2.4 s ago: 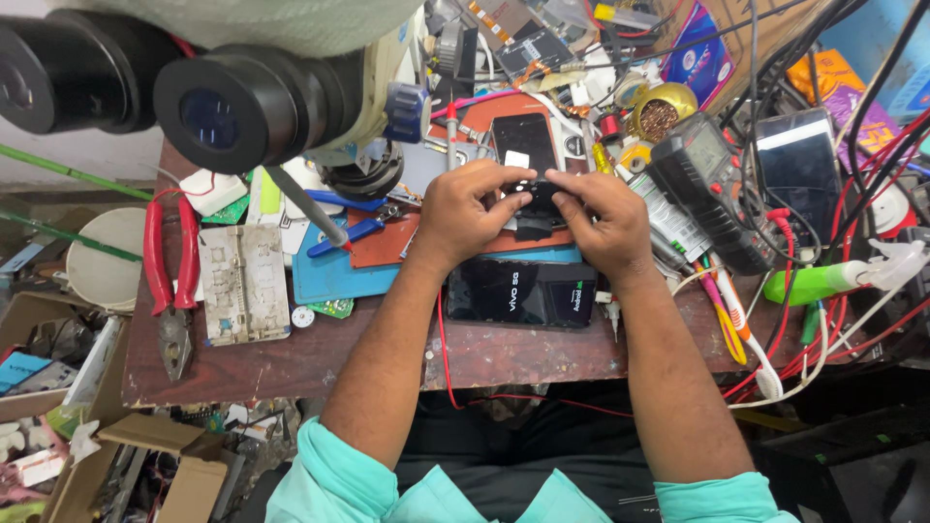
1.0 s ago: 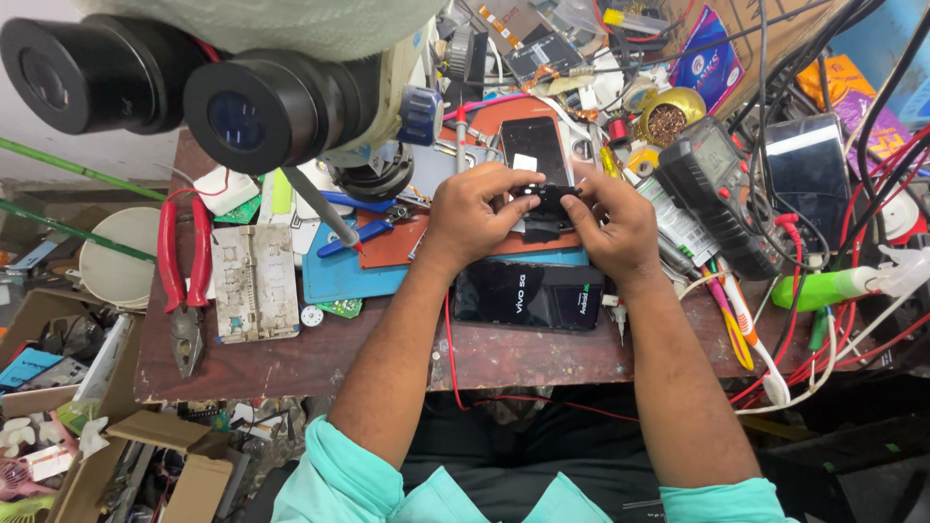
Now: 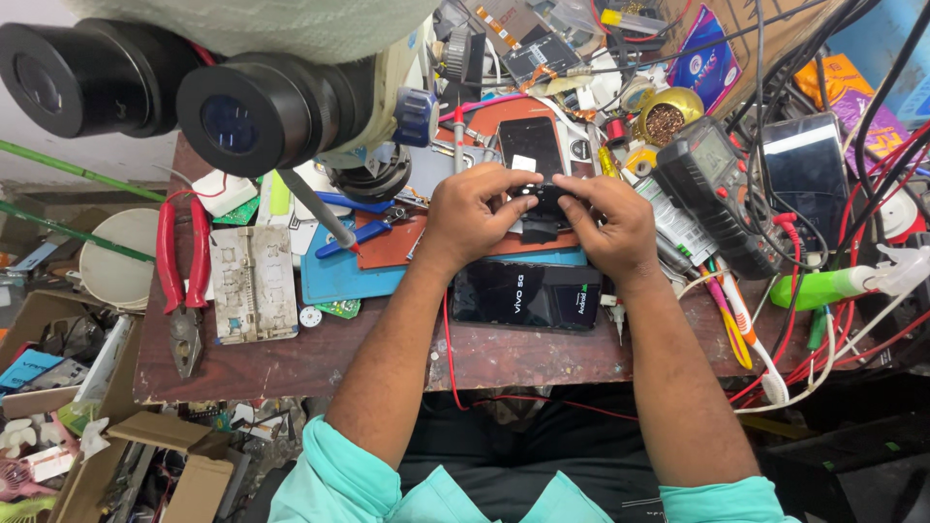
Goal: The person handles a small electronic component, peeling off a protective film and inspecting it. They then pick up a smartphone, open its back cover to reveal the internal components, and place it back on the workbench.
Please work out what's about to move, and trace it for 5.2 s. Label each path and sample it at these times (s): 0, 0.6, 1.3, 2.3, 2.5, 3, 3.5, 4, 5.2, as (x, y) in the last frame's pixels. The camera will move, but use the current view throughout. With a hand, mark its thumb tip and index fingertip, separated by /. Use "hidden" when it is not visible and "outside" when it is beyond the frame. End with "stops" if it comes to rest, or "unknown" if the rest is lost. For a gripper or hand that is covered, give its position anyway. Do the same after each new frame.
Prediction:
small black plastic phone component: (545, 199) (546, 199) (546, 198) (544, 198) (545, 197) (543, 197) (544, 197) (547, 185) (543, 180)
left hand: (533, 203)/(536, 178) (534, 204)/(536, 178) (535, 204)/(537, 177) (534, 204)/(536, 177) (534, 204)/(536, 177) (534, 203)/(536, 177) (534, 203)/(536, 176) (543, 188)/(545, 158) (540, 180)/(534, 152)
right hand: (563, 203)/(560, 176) (563, 203)/(560, 179) (565, 201)/(561, 177) (564, 201)/(560, 177) (563, 201)/(560, 177) (563, 202)/(560, 178) (563, 201)/(559, 177) (566, 183)/(567, 159) (555, 173)/(558, 146)

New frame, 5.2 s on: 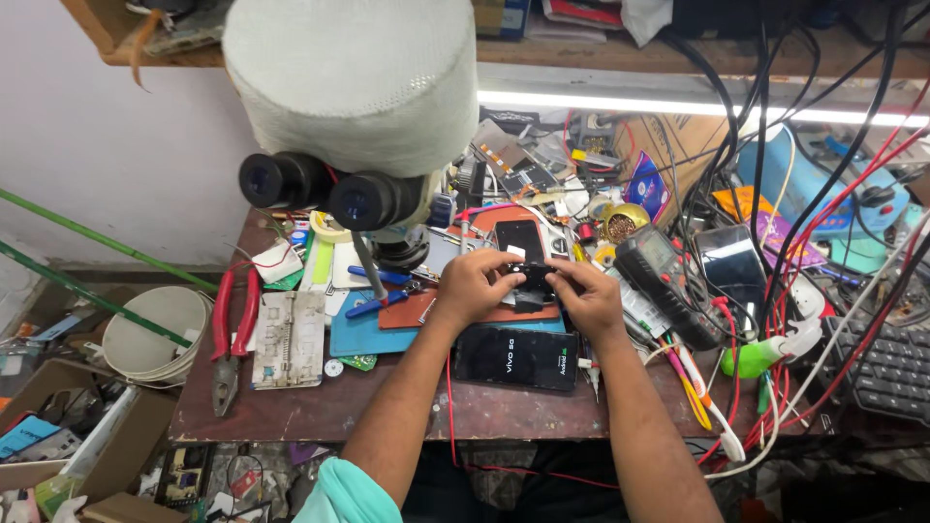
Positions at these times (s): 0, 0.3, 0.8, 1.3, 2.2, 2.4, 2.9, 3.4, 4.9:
right hand: (543, 271)/(545, 250) (545, 279)/(545, 259) (548, 286)/(548, 266) (549, 285)/(549, 266) (550, 281)/(551, 264) (552, 284)/(553, 266) stops

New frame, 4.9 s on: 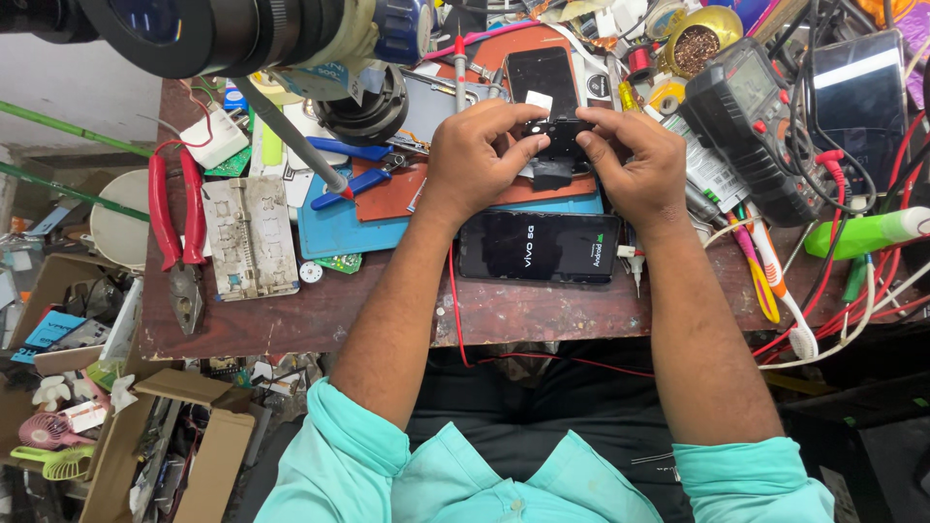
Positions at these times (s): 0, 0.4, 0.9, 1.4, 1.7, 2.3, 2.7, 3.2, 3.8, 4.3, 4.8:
left hand: (545, 142)/(542, 114) (547, 144)/(545, 114) (547, 143)/(545, 115) (545, 143)/(542, 115) (546, 143)/(543, 114) (547, 145)/(544, 117) (547, 145)/(544, 117) (545, 144)/(542, 117) (542, 136)/(543, 110) (530, 120)/(542, 105) (540, 131)/(541, 112)

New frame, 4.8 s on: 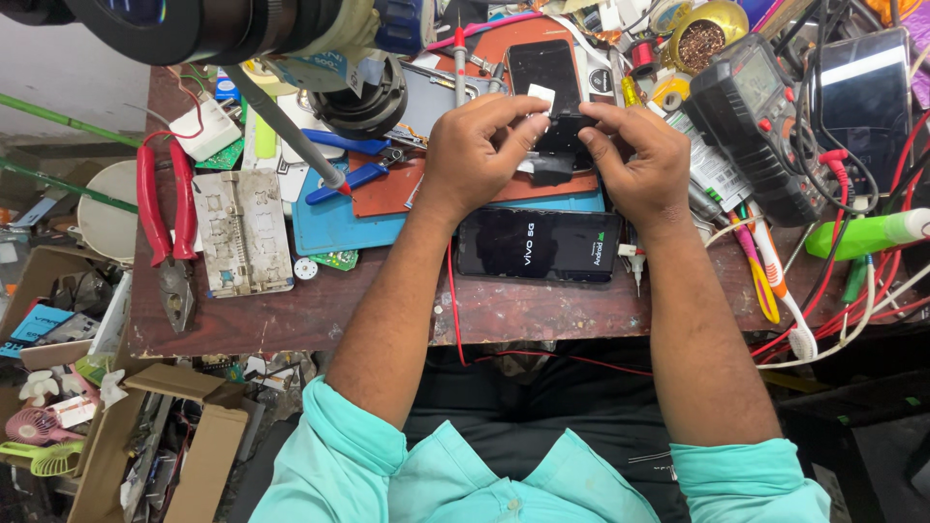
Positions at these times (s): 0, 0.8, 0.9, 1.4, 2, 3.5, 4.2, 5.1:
small black plastic phone component: (559, 134) (567, 126) (575, 119) (583, 112) (571, 130) (574, 140) (570, 143) (572, 153)
left hand: (541, 125)/(542, 106) (547, 124)/(542, 112) (551, 134)/(542, 113) (551, 137)/(536, 124) (542, 138)/(537, 131) (543, 147)/(538, 135) (545, 148)/(532, 142) (548, 161)/(530, 151)
right hand: (583, 133)/(586, 107) (593, 128)/(602, 114) (601, 122)/(615, 110) (609, 124)/(631, 113) (581, 147)/(600, 130) (573, 155)/(594, 156) (559, 168)/(583, 157) (566, 161)/(605, 167)

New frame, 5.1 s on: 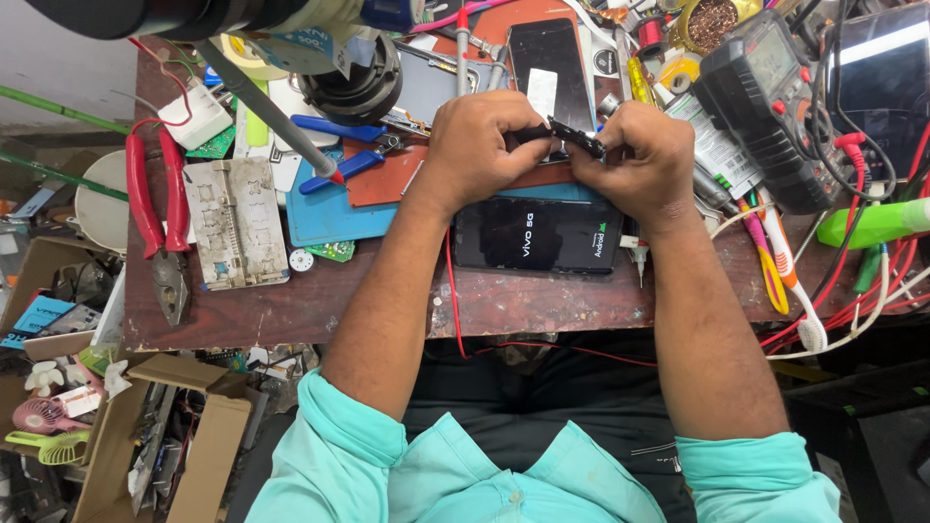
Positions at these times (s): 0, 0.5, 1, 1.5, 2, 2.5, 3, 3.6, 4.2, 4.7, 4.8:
small black plastic phone component: (575, 138) (574, 136) (605, 100) (628, 86) (616, 101) (588, 108) (589, 111) (581, 122) stops
left hand: (550, 146)/(532, 136) (547, 146)/(533, 136) (560, 159)/(568, 107) (561, 153)/(588, 113) (567, 161)/(583, 134) (566, 144)/(547, 139) (564, 148)/(544, 142) (554, 134)/(539, 134) (559, 134)/(545, 133) stops
right hand: (569, 146)/(609, 152) (569, 144)/(606, 147) (584, 120)/(615, 107) (609, 121)/(639, 71) (597, 124)/(618, 90) (586, 132)/(615, 56) (586, 134)/(617, 61) (581, 141)/(593, 83) (582, 150)/(603, 69) (579, 142)/(597, 72) (579, 143)/(596, 70)

